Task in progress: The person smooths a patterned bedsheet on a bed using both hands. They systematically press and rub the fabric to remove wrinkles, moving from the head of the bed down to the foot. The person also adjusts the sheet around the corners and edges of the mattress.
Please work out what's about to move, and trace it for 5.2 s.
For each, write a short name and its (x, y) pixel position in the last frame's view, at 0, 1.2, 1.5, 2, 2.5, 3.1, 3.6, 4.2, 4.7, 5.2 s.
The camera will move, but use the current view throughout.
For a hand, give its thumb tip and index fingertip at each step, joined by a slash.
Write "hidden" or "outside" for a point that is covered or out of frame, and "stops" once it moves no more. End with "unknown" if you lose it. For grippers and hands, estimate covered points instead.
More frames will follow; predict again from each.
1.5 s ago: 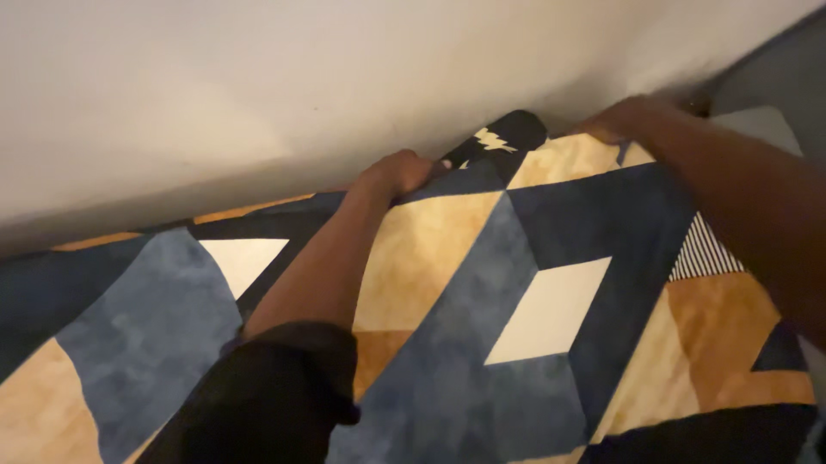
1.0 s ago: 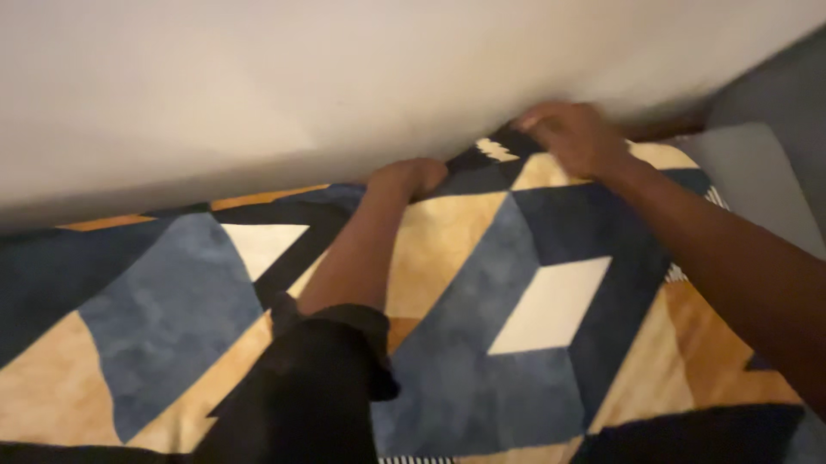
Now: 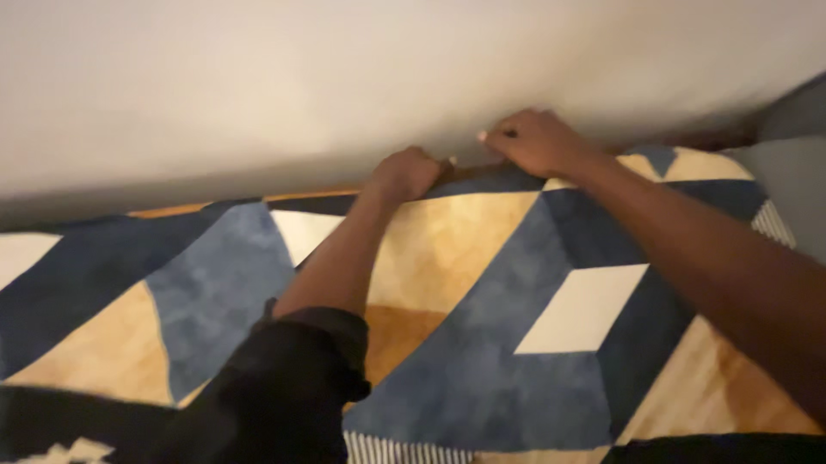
geometric patterned bedsheet: (439, 322) (396, 357) (401, 344) (261, 359) (295, 353) (306, 334) (222, 365) (352, 343) (431, 333) (457, 320)
left hand: (446, 159)/(434, 169) (237, 198)/(172, 189) (235, 208)/(169, 197) (176, 227)/(86, 244) (147, 245)/(99, 230) (139, 297)/(115, 248) (125, 286)/(94, 245) (119, 289)/(82, 247) (157, 277)/(105, 249) (395, 279)/(380, 223)
right hand: (488, 148)/(503, 147) (353, 315)/(330, 257) (450, 227)/(441, 169) (338, 365)/(291, 296) (196, 300)/(180, 237) (117, 332)/(124, 254) (213, 324)/(225, 249) (428, 315)/(423, 241) (569, 229)/(601, 175) (661, 214)/(679, 172)

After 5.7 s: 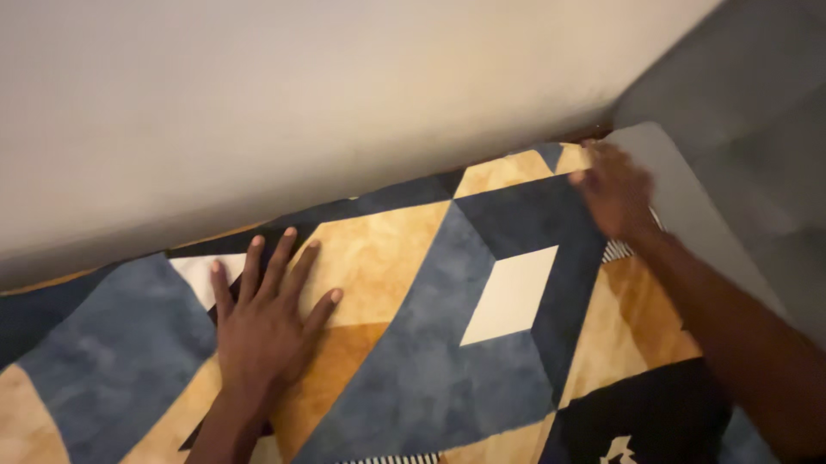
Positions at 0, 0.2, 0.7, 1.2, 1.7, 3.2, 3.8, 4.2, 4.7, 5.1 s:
geometric patterned bedsheet: (413, 329) (405, 335) (414, 332) (399, 339) (401, 339) (293, 383) (268, 416) (288, 408) (278, 411) (236, 415)
left hand: (334, 294)/(309, 242) (320, 275)/(297, 227) (352, 274)/(335, 225) (364, 280)/(351, 222) (364, 279)/(349, 223) (153, 334)/(96, 300) (157, 332)/(103, 299) (143, 344)/(91, 312) (129, 351)/(63, 319) (80, 355)/outside
right hand: (567, 178)/(581, 145) (559, 195)/(576, 158) (497, 216)/(531, 182) (485, 207)/(526, 174) (529, 225)/(571, 198) (318, 325)/(319, 248) (265, 376)/(265, 294) (333, 274)/(355, 217) (277, 322)/(275, 254) (221, 381)/(192, 299)

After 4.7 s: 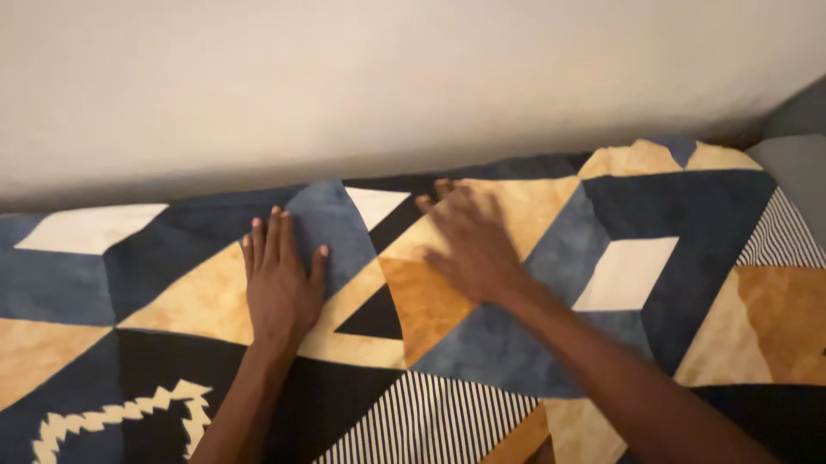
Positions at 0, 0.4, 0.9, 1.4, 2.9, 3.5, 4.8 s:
geometric patterned bedsheet: (413, 322) (388, 312) (298, 311) (212, 337) (335, 302) (328, 296) (726, 373)
left hand: (319, 246)/(280, 214) (286, 242)/(241, 213) (204, 274)/(167, 251) (171, 273)/(112, 261) (149, 221)/(102, 209) (81, 247)/(45, 237) (645, 400)/(575, 397)
right hand: (424, 251)/(431, 196) (395, 276)/(378, 211) (318, 271)/(314, 212) (230, 344)/(217, 287) (381, 178)/(386, 174) (199, 356)/(167, 306) (681, 294)/(624, 227)

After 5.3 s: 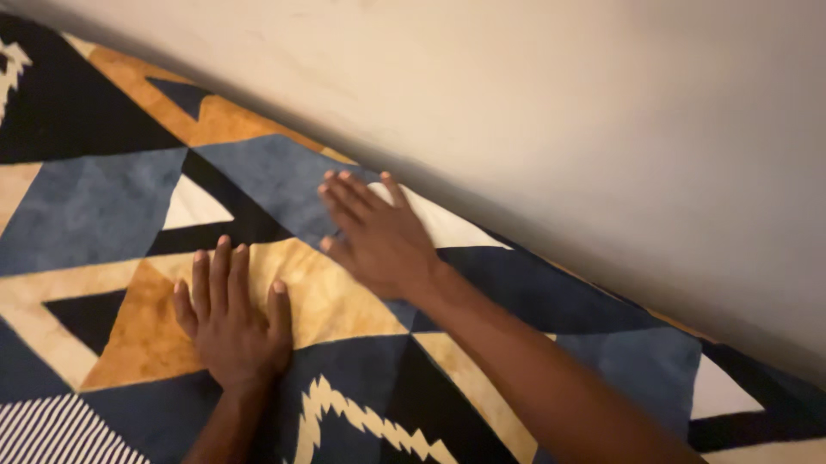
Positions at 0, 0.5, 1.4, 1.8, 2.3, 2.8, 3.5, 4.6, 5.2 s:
geometric patterned bedsheet: (323, 296) (151, 288) (76, 212) (66, 143) (79, 143) (66, 170) (39, 180) outside outside
left hand: (277, 282)/(241, 249) (280, 284)/(238, 246) (41, 149)/(17, 107) (20, 141)/(13, 108) (24, 143)/(19, 116) (35, 147)/(24, 121) (34, 150)/(21, 116) outside outside
right hand: (325, 246)/(325, 190) (254, 250)/(238, 194) (220, 182)/(223, 123) (218, 170)/(227, 114) (200, 151)/(211, 103) (60, 145)/(68, 86) (74, 121)/(104, 73) (24, 82)/(34, 33) (18, 72)/(23, 25)

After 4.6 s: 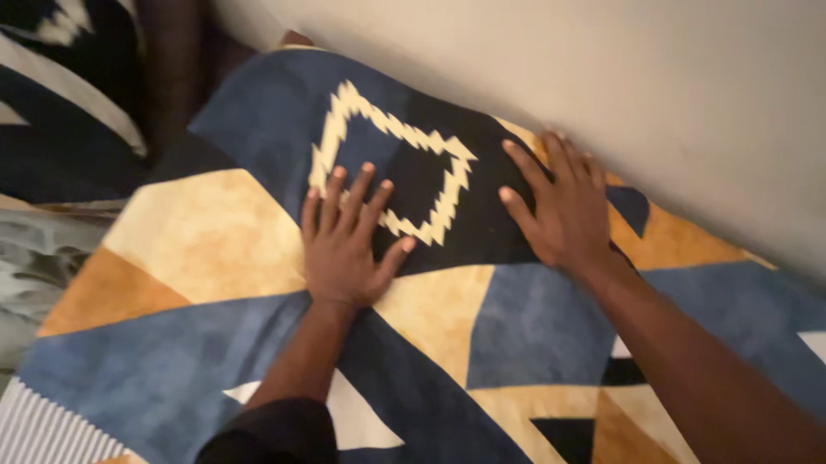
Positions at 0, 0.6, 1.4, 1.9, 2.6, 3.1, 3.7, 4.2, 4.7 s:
geometric patterned bedsheet: (413, 296) (419, 247) (417, 234) (421, 227) (416, 276) (450, 271) (512, 279) (471, 232) (385, 217)
left hand: (413, 236)/(387, 183) (405, 231)/(385, 179) (402, 227)/(382, 180) (404, 222)/(384, 179) (412, 233)/(385, 181) (314, 165)/(302, 114) (309, 168)/(298, 136) (308, 161)/(302, 124) (306, 162)/(303, 124)
right hand: (501, 196)/(512, 141) (507, 190)/(513, 137) (455, 177)/(463, 114) (459, 169)/(466, 113) (462, 172)/(482, 112) (463, 204)/(471, 152) (473, 198)/(477, 153) (357, 221)/(353, 164) (394, 152)/(388, 108)

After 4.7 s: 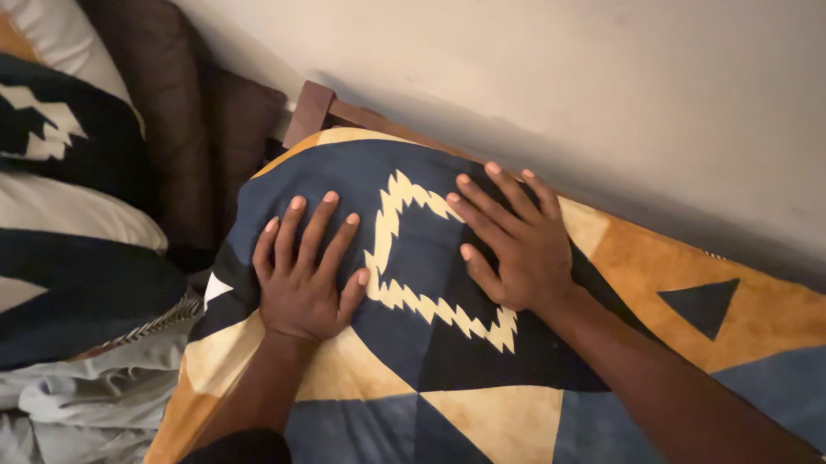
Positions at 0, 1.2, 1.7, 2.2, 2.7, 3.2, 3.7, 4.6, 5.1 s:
geometric patterned bedsheet: (465, 329) (467, 341) (446, 381) (445, 368) (422, 342) (436, 337) (446, 341) (400, 362) (364, 423)
right hand: (464, 247)/(453, 195) (473, 242)/(462, 194) (382, 306)/(389, 235) (419, 261)/(429, 195) (441, 236)/(434, 195) (441, 232)/(433, 191) (444, 232)/(437, 193) (372, 232)/(376, 184) (421, 217)/(484, 212)

